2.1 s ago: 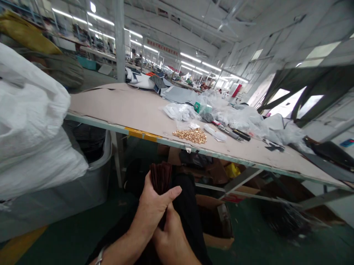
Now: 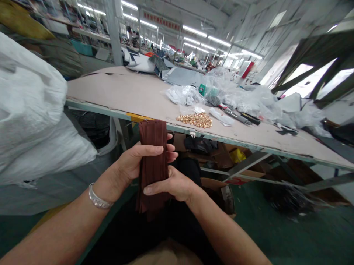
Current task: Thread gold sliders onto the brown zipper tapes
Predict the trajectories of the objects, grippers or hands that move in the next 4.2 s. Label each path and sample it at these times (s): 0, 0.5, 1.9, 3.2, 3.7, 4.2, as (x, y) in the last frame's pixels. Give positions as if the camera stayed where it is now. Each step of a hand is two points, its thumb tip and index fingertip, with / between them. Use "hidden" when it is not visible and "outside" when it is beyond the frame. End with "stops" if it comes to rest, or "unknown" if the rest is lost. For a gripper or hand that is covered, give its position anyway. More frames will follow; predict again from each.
bundle of brown zipper tapes: (154, 168) (142, 191) (163, 210) (158, 194) (157, 161) (157, 132)
left hand: (162, 150)/(169, 136) (147, 160)/(154, 148) (170, 211)/(185, 190) (152, 199)/(164, 195) unknown
right hand: (143, 196)/(142, 178) (167, 182)/(158, 181) (170, 162)/(160, 153) (165, 176)/(162, 176) unknown

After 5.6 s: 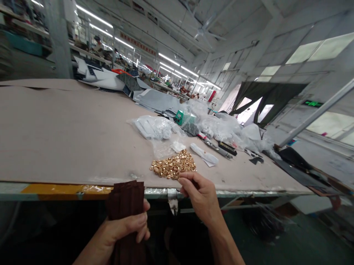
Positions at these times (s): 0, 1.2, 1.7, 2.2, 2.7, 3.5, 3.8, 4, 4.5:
bundle of brown zipper tapes: (127, 219) (152, 244) (160, 241) (153, 244) (155, 242) (152, 230) (156, 226) (155, 225) (158, 224)
single brown zipper tape: hidden hidden hidden (175, 236) (175, 245) (178, 245) (176, 243) (175, 242) (176, 239)
left hand: (146, 213)/(147, 207) (171, 245)/(168, 234) (183, 255)/(180, 238) (173, 226)/(167, 219) (175, 221)/(165, 216) (173, 217)/(165, 212) (176, 215)/(171, 214) (176, 216)/(171, 213) (178, 213)/(173, 215)
right hand: (180, 178)/(177, 179) (171, 214)/(172, 200) (175, 233)/(179, 235) (179, 225)/(177, 226) (178, 236)/(174, 238) (183, 216)/(187, 225) (181, 216)/(186, 223) (180, 215)/(185, 221) (180, 213)/(184, 220)

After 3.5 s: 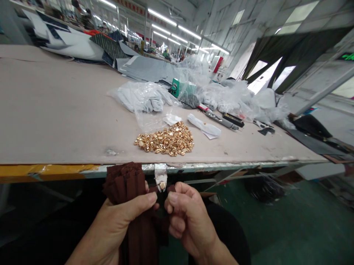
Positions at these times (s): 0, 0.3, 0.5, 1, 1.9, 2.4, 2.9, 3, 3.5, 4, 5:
bundle of brown zipper tapes: (133, 210) (136, 206) (135, 204) (138, 203) (139, 202) (140, 201) (135, 201) (134, 200) (135, 200) (134, 204) (135, 203)
single brown zipper tape: (163, 225) (160, 222) (160, 221) (161, 218) (161, 214) (160, 214) (158, 210) (157, 211) (157, 208) (158, 209) (161, 213)
left hand: (159, 194)/(152, 189) (162, 193)/(158, 191) (161, 193)/(157, 190) (164, 190)/(160, 193) (168, 190)/(163, 193) (167, 188)/(163, 197) (164, 186)/(157, 189) (165, 185)/(157, 189) (163, 183)/(157, 190) (160, 184)/(153, 185) (162, 188)/(152, 191)
right hand: (169, 193)/(177, 201) (167, 193)/(176, 199) (166, 192)/(175, 198) (166, 190)/(174, 197) (165, 186)/(172, 195) (165, 183)/(171, 193) (166, 183)/(170, 194) (166, 183)/(169, 193) (166, 184)/(169, 192) (164, 183)/(169, 193) (162, 189)/(170, 199)

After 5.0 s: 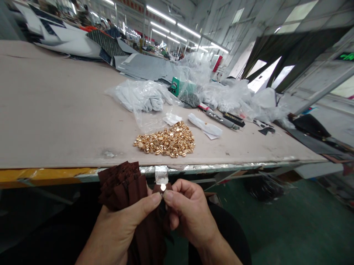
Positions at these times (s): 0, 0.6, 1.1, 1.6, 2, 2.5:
bundle of brown zipper tapes: (134, 210) (134, 211) (135, 211) (134, 213) (129, 214) (128, 220)
single brown zipper tape: (163, 219) (167, 219) (163, 207) (182, 207) (160, 147) (168, 148)
left hand: (163, 193)/(152, 195) (165, 192)/(155, 189) (168, 190)/(160, 185) (164, 204)/(156, 210) (158, 199)/(150, 198) (155, 204)/(150, 203)
right hand: (163, 193)/(171, 204) (165, 181)/(169, 191) (167, 146)/(166, 150) (171, 160)/(169, 172) (151, 151)/(160, 152) (163, 153)/(165, 157)

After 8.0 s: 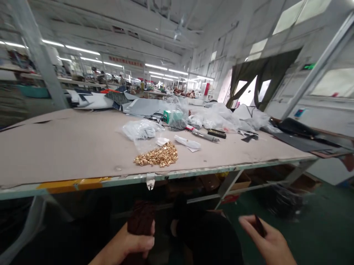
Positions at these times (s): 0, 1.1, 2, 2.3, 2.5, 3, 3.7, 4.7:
bundle of brown zipper tapes: (139, 232) (127, 206) (131, 213) (132, 214) (133, 214) (133, 215) (133, 216) (129, 209)
single brown zipper tape: (260, 227) (162, 167) (154, 212) (155, 213) (156, 214) (156, 210) (168, 183) (162, 203)
gold zipper slider: hidden (157, 169) (151, 188) (151, 189) (150, 190) (149, 189) (150, 185) (150, 185)
left hand: (154, 238)/(152, 232) (142, 197)/(142, 200) (146, 203)/(146, 204) (147, 204)/(148, 205) (149, 204)/(148, 205) (149, 203)/(147, 205) (149, 207)/(148, 206) (145, 193)/(140, 193)
right hand: (237, 217)/(236, 224) (160, 168)/(161, 171) (151, 183)/(152, 180) unknown

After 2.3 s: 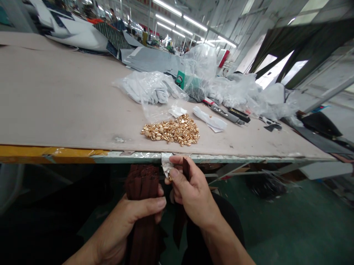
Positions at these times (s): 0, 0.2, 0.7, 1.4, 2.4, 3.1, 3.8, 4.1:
bundle of brown zipper tapes: (144, 208) (145, 209) (145, 210) (147, 216) (140, 203) (139, 196) (145, 189) (144, 186)
single brown zipper tape: (181, 217) (183, 219) (184, 215) (200, 175) (190, 203) (187, 217) (185, 209) (186, 207)
single brown zipper tape: hidden hidden hidden hidden (167, 219) (170, 216) (171, 209) (173, 205)
left hand: (166, 198)/(163, 194) (168, 198)/(164, 195) (169, 198)/(163, 195) (171, 207)/(167, 201) (164, 183)/(153, 179) (164, 182)/(154, 176) (171, 178)/(160, 171) (172, 174)/(159, 170)

